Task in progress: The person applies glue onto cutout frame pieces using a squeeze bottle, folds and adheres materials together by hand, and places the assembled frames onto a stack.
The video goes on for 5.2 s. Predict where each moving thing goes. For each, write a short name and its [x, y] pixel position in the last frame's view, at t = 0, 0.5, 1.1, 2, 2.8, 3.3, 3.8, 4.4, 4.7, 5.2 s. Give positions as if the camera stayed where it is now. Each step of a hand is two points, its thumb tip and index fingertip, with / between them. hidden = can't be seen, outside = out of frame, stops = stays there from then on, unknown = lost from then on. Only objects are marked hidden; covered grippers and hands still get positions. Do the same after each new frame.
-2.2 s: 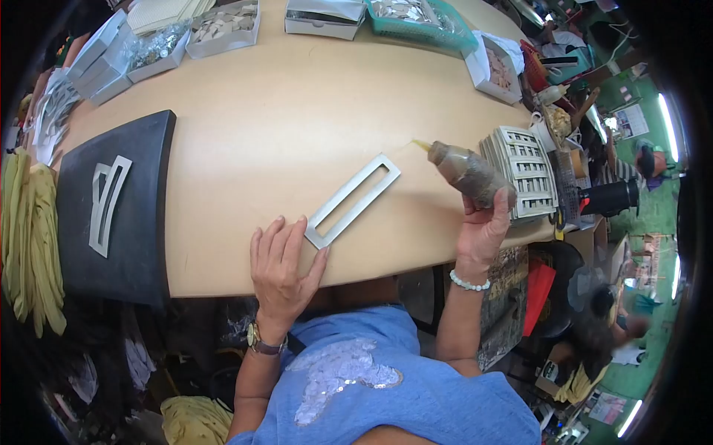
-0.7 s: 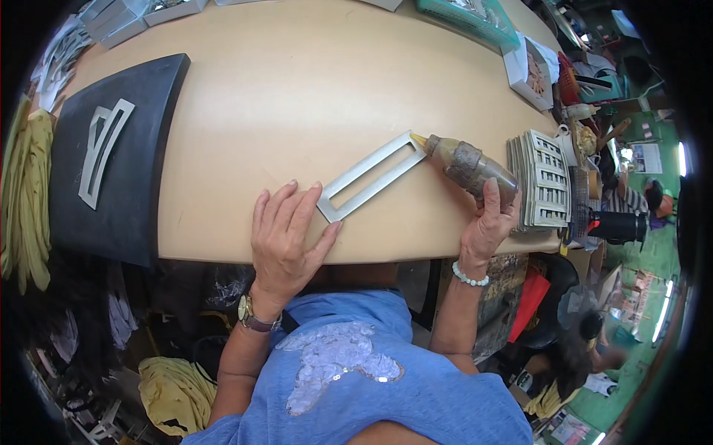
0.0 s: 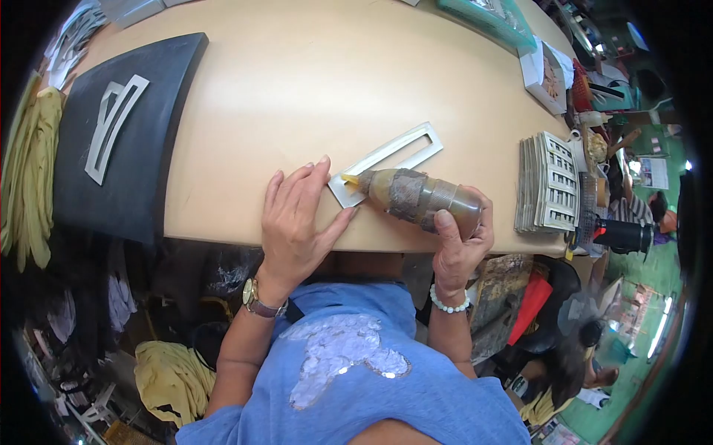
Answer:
brown glue squeeze bottle: [418, 198] [505, 186] [497, 182] [436, 213] [511, 83] [387, 66] stops
grey slotted frame piece: [385, 164] [385, 164] [385, 164] [386, 164] [387, 164] [386, 166] [381, 161] [389, 163] [396, 168] [581, 178]
right hand: [434, 211]/[462, 189] [545, 207]/[531, 184] [519, 195]/[526, 185] [455, 224]/[474, 205] [537, 115]/[509, 95] [405, 81]/[418, 86] [441, 137]/[434, 140] [461, 130]/[451, 123] [471, 129]/[464, 128] [592, 229]/[596, 221]

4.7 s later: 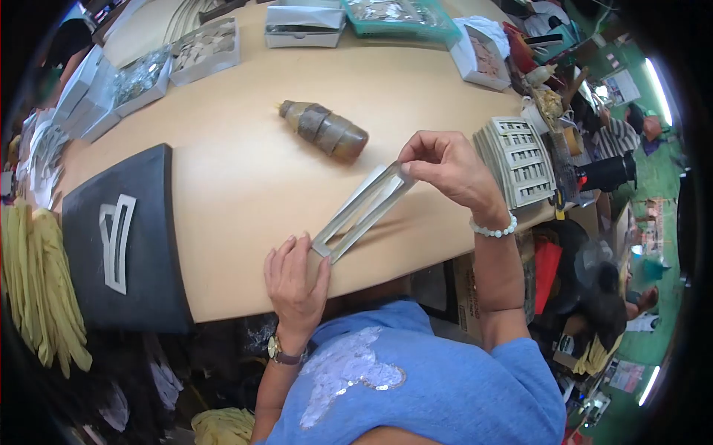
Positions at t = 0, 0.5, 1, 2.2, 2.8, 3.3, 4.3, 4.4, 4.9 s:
brown glue squeeze bottle: [323, 130] [323, 130] [323, 130] [322, 128] [453, 177] [437, 181] [417, 199] [404, 211] [375, 249]
grey slotted frame piece: [363, 211] [545, 142] [539, 157] hidden hidden hidden hidden hidden hidden
left hand: [320, 260]/[303, 232] [319, 261]/[307, 233] [318, 262]/[308, 236] [327, 263]/[306, 238] [327, 266]/[303, 236] [326, 267]/[304, 236] [329, 265]/[308, 234] [328, 265]/[304, 233] [328, 266]/[289, 226]
right hand: [407, 165]/[403, 164] [567, 189]/[568, 179] [549, 194]/[552, 188] [330, 159]/[349, 114] [491, 186]/[489, 169] [467, 182]/[473, 169] [444, 202]/[458, 180] [431, 215]/[448, 188] [407, 250]/[415, 214]

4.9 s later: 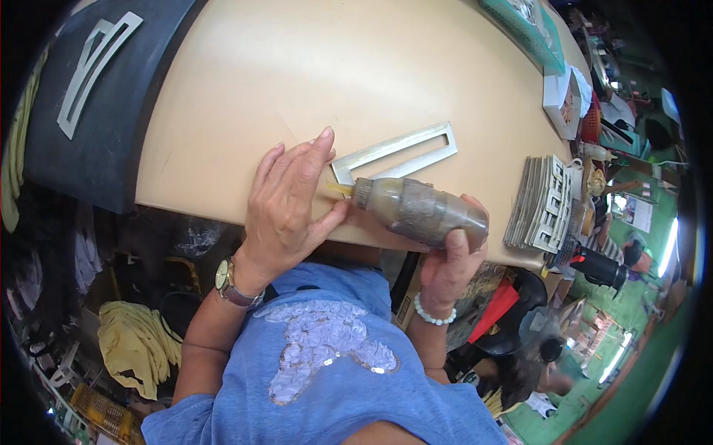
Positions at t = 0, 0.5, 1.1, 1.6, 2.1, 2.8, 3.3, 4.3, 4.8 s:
brown glue squeeze bottle: [419, 211] [501, 199] [468, 210] [429, 240] [510, 109] stops
grey slotted frame piece: [396, 155] [396, 155] [396, 155] [395, 162] [399, 159] [407, 153] [411, 156] [414, 165] [579, 204]
left hand: [341, 201]/[333, 125] [342, 200]/[332, 132] [339, 198]/[337, 134] [330, 186]/[335, 137] [334, 185]/[337, 137] [339, 186]/[341, 142] stops
right hand: [453, 233]/[467, 196] [523, 224]/[528, 209] [492, 230]/[503, 216] [472, 255]/[467, 217] [520, 131]/[536, 138] [493, 152]/[481, 135] [494, 152]/[488, 136] [480, 148]/[479, 124] [565, 252]/[570, 242]

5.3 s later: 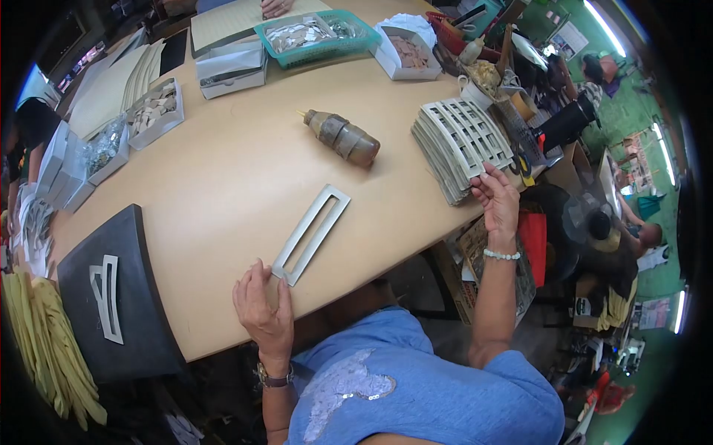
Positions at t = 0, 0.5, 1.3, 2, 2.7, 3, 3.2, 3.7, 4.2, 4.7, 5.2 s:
brown glue squeeze bottle: [342, 138] [342, 138] [400, 169] [380, 187] [368, 198] [348, 232] [334, 253] [373, 210] [406, 198] [397, 203] [369, 244]
right hand: [484, 173]/[483, 164] [470, 161]/[478, 150] [432, 174]/[441, 146] [400, 190]/[416, 162] [389, 202]/[405, 167] [370, 239]/[386, 199] [353, 263]/[371, 219] [402, 210]/[408, 187] [432, 199]/[436, 181] [421, 205]/[430, 187] [391, 247]/[405, 218]

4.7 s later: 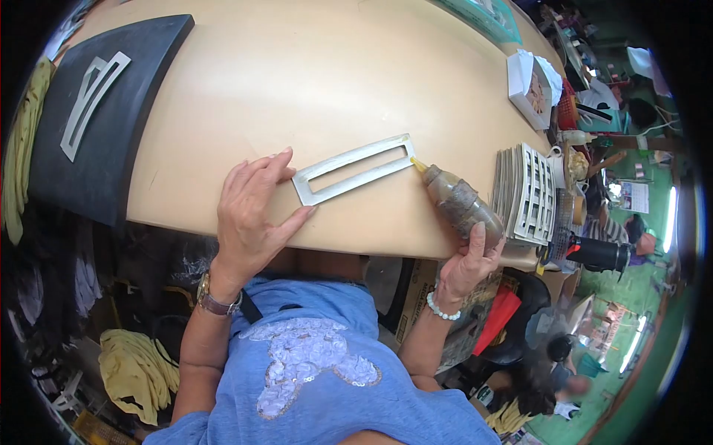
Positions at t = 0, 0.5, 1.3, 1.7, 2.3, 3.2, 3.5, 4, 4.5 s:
brown glue squeeze bottle: [461, 206] [418, 223] [400, 232] [408, 222] [519, 214] [352, 32] [340, 67] [346, 67] [346, 67]
grey slotted frame piece: [354, 169] [354, 169] [358, 169] [355, 170] [356, 170] [350, 174] [357, 172] [360, 168] [405, 157]
right hand: [478, 224]/[492, 215] [435, 242]/[459, 224] [436, 250]/[439, 219] [447, 243]/[444, 212] [519, 236]/[492, 207] [336, 61]/[366, 27] [378, 74]/[380, 63] [432, 153]/[424, 143] [487, 158]/[481, 151]

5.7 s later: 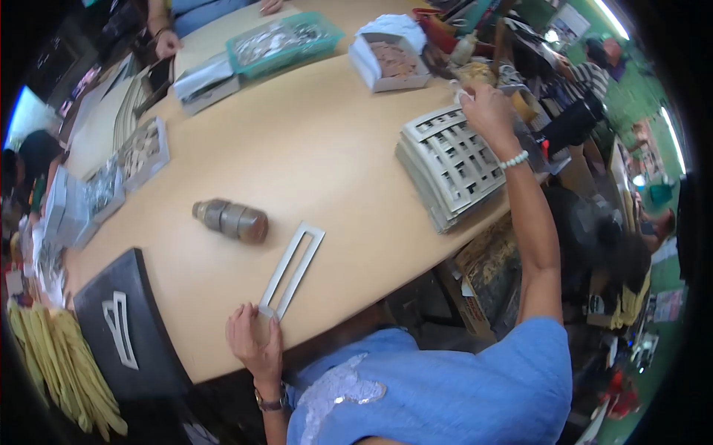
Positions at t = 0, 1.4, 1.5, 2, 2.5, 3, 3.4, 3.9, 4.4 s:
brown glue squeeze bottle: [232, 219] [358, 219] [358, 218] [355, 214] [333, 256] [323, 295] [385, 224] [361, 258] [347, 290]
right hand: [466, 97]/[465, 87] [366, 228]/[384, 197] [365, 224]/[383, 196] [361, 219]/[378, 193] [337, 265]/[351, 234] [331, 301]/[339, 264] [401, 231]/[411, 208] [373, 265]/[385, 239] [364, 289]/[361, 262]

